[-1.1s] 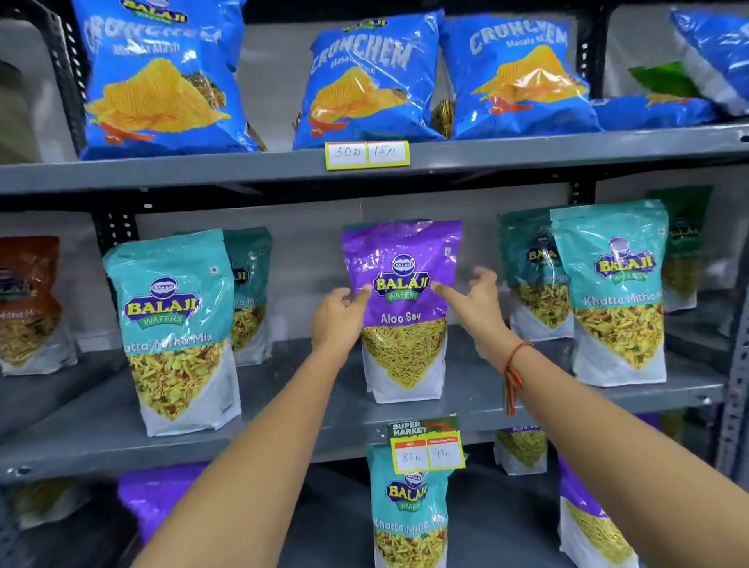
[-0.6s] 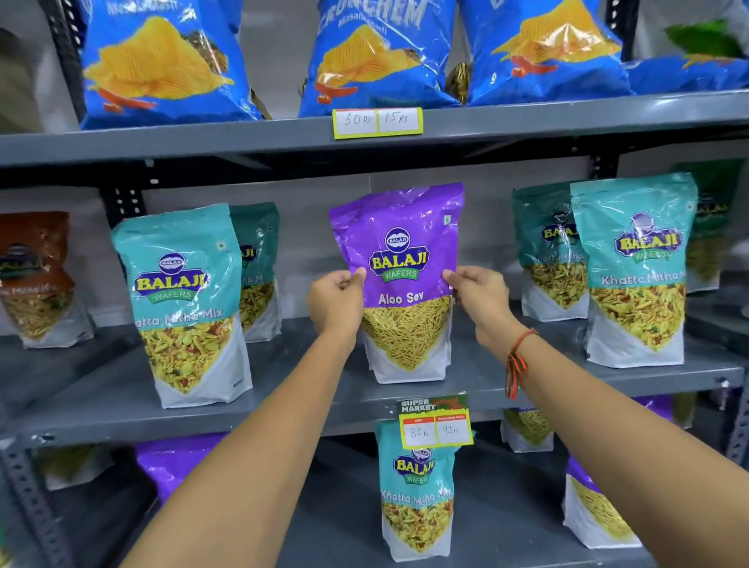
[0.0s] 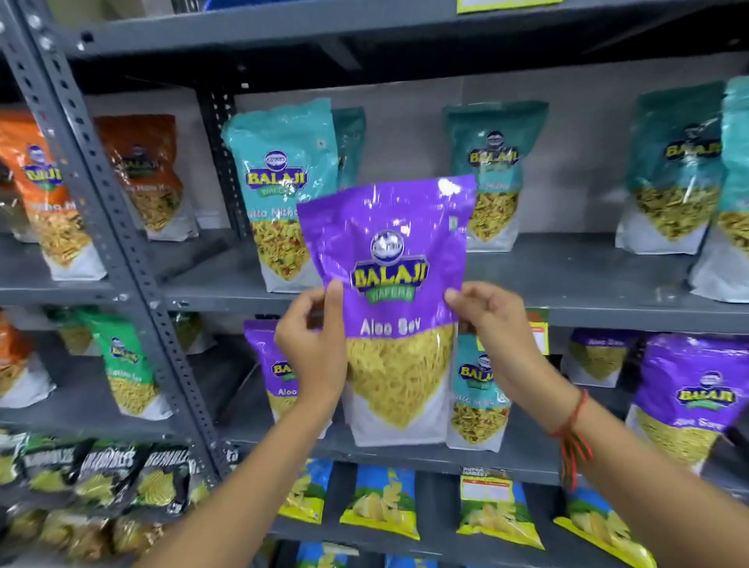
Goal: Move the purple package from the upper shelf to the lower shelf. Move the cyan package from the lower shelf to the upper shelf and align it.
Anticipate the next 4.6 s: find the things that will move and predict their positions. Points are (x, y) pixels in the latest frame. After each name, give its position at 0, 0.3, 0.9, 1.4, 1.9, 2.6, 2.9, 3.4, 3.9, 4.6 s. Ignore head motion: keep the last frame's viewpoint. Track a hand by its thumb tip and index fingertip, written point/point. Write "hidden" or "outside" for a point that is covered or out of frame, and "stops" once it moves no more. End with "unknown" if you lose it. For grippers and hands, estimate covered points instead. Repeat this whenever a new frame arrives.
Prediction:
purple Balaji Aloo Sev packet: (393, 312) (378, 408) (377, 387) (381, 380) stops
cyan Balaji Khatta Mitha Mix packet: (480, 392) (480, 392) (480, 392) (480, 392) (479, 391) (507, 425) (490, 243) (470, 212) (470, 210) (508, 208)
left hand: (332, 285)/(339, 300) (335, 394)/(336, 404) (349, 379)/(346, 386) (435, 396)/(427, 389) (458, 377)/(447, 396) (464, 392)/(443, 431) (446, 214)/(434, 255) (441, 179)/(446, 182) (456, 287)/(435, 258) (497, 280)/(472, 251)
right hand: (446, 295)/(442, 302) (415, 399)/(413, 407) (408, 380)/(403, 378) (484, 384)/(485, 390) (504, 388)/(502, 400) (552, 403)/(558, 430) (540, 220)/(547, 254) (511, 184)/(513, 206) (482, 285)/(491, 246) (524, 286)/(527, 251)

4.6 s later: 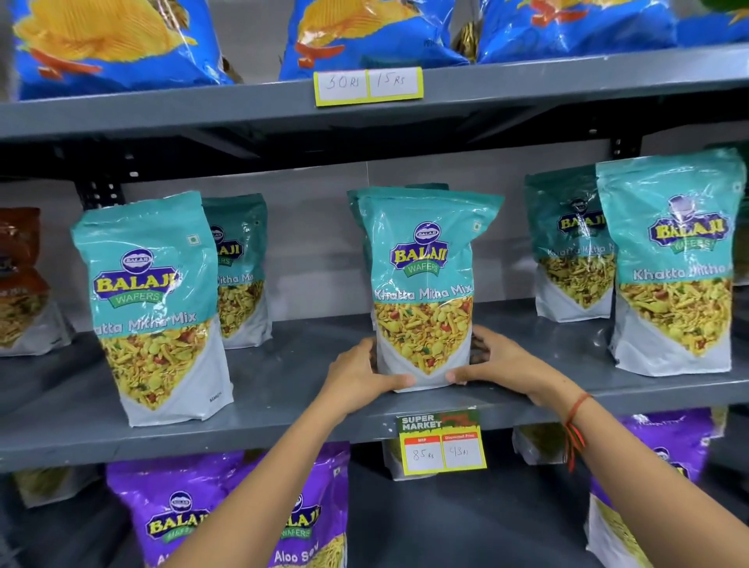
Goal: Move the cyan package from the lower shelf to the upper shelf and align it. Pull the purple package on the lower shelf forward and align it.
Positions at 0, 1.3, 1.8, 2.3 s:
purple Balaji Aloo Sev packet: (307, 521) (295, 531) (388, 510) (417, 506)
left hand: (417, 379)/(389, 342) outside outside/(361, 554) outside/(389, 539)
right hand: (448, 382)/(448, 336) outside outside/(419, 545) outside/(449, 539)

